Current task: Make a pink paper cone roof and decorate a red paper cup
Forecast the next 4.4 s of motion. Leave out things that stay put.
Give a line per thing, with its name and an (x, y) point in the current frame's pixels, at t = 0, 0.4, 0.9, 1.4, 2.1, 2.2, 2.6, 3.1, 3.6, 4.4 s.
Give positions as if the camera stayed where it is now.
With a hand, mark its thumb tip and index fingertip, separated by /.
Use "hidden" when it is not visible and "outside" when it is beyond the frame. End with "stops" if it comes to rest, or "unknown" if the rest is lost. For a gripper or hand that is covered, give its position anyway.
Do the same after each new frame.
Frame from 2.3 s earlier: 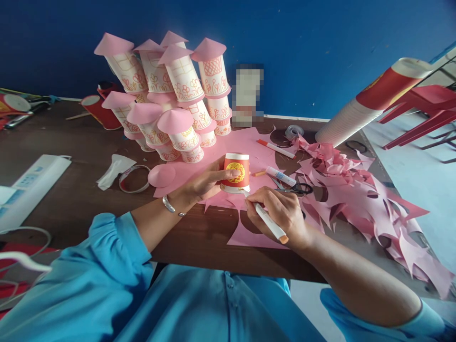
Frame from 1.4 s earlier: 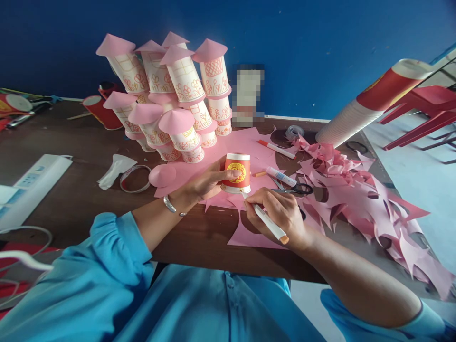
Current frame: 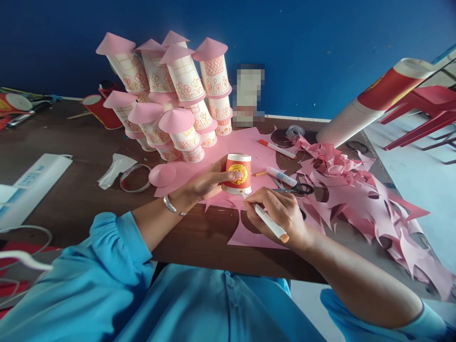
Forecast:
white marker with orange end: (269, 220) (275, 226) (272, 227) (271, 227) (270, 226) (269, 226) (271, 224) (270, 221) (270, 223) (278, 172)
left hand: (243, 175)/(247, 164) (235, 169)/(243, 158) (235, 164)/(243, 160) (233, 162)/(243, 156) (233, 162)/(242, 157) (234, 162)/(244, 158) (237, 161)/(245, 161) (235, 160)/(243, 159) (235, 161)/(244, 159) (244, 174)/(239, 154)
right hand: (251, 197)/(251, 209) (251, 202)/(251, 210) (248, 204)/(250, 210) (247, 204)/(248, 212) (247, 205)/(247, 210) (247, 204)/(247, 209) (248, 203)/(248, 208) (249, 201)/(250, 204) (249, 202)/(247, 208) (264, 170)/(265, 151)

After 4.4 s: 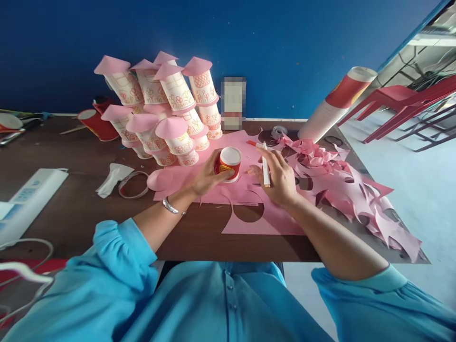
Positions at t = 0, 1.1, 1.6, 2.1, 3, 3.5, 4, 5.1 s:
white marker with orange end: (266, 167) (267, 179) (258, 190) (262, 201) (254, 178) (263, 171) (266, 167) (271, 169)
orange marker cap: (251, 172) (247, 167) (237, 174) (236, 170) (230, 155) (232, 154) (234, 153) (242, 146)
left hand: (236, 171)/(230, 155) (241, 179)/(233, 171) (243, 176)/(234, 182) (234, 162)/(227, 177) (229, 158)/(223, 162) (235, 154)/(229, 154) (234, 153)/(226, 156) (245, 143)/(237, 149)
right hand: (254, 167)/(252, 150) (256, 172)/(249, 165) (251, 183)/(236, 173) (248, 192)/(243, 188) (250, 172)/(245, 168) (256, 165)/(250, 161) (259, 166)/(258, 165) (265, 173)/(264, 170)

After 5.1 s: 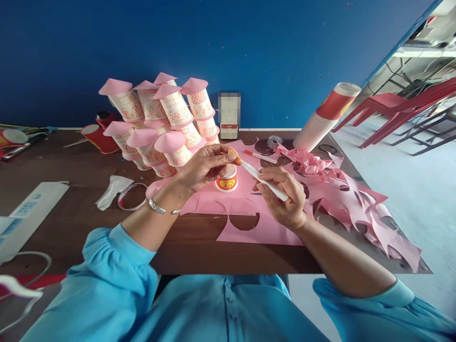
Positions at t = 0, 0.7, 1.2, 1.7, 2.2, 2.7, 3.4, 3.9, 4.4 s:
white marker with orange end: (265, 181) (259, 172) (252, 178) stops
white marker with red end: (264, 158) (264, 158) (260, 155) (240, 159) (262, 148) (274, 148) (267, 153) (244, 164) (254, 178)
red marker cap: (248, 153) (248, 153) (248, 152) (222, 158) hidden hidden hidden hidden hidden
left hand: (240, 156)/(233, 161) (226, 144)/(221, 140) (225, 154)/(223, 157) (227, 159)/(226, 154) (227, 161)/(227, 164) (231, 175)/(234, 155) (224, 176)/(232, 171) (220, 174)/(230, 169) (222, 171)/(230, 169)
right hand: (260, 185)/(258, 182) (255, 172)/(251, 168) (264, 160)/(262, 161) (246, 160)/(244, 160) (260, 149)/(264, 148) (269, 143)/(278, 148) (256, 155)/(251, 152) (224, 192)/(227, 163) (241, 185)/(237, 171)

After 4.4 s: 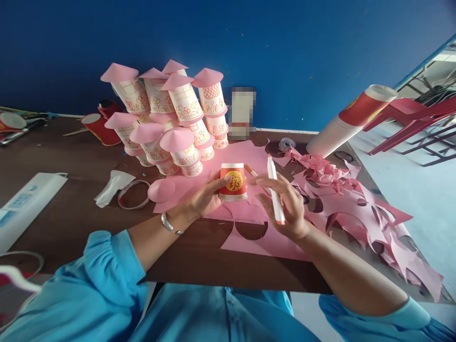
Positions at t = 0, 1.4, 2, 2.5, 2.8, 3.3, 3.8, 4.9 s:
white marker with red end: (275, 192) (266, 240) (265, 240) (265, 240) (265, 239) (264, 240) (267, 239) (265, 236)
left hand: (232, 176)/(240, 173) (242, 184)/(246, 172) (241, 184)/(245, 170) (241, 184)/(245, 170) (241, 183)/(245, 169) (241, 184)/(244, 174) (235, 181)/(242, 174) (234, 181)/(242, 175)
right hand: (254, 194)/(252, 180) (245, 218)/(246, 229) (245, 218)/(247, 228) (245, 217)/(247, 228) (245, 217)/(246, 228) (244, 217)/(246, 228) (249, 216)/(248, 225) (247, 215)/(246, 224)

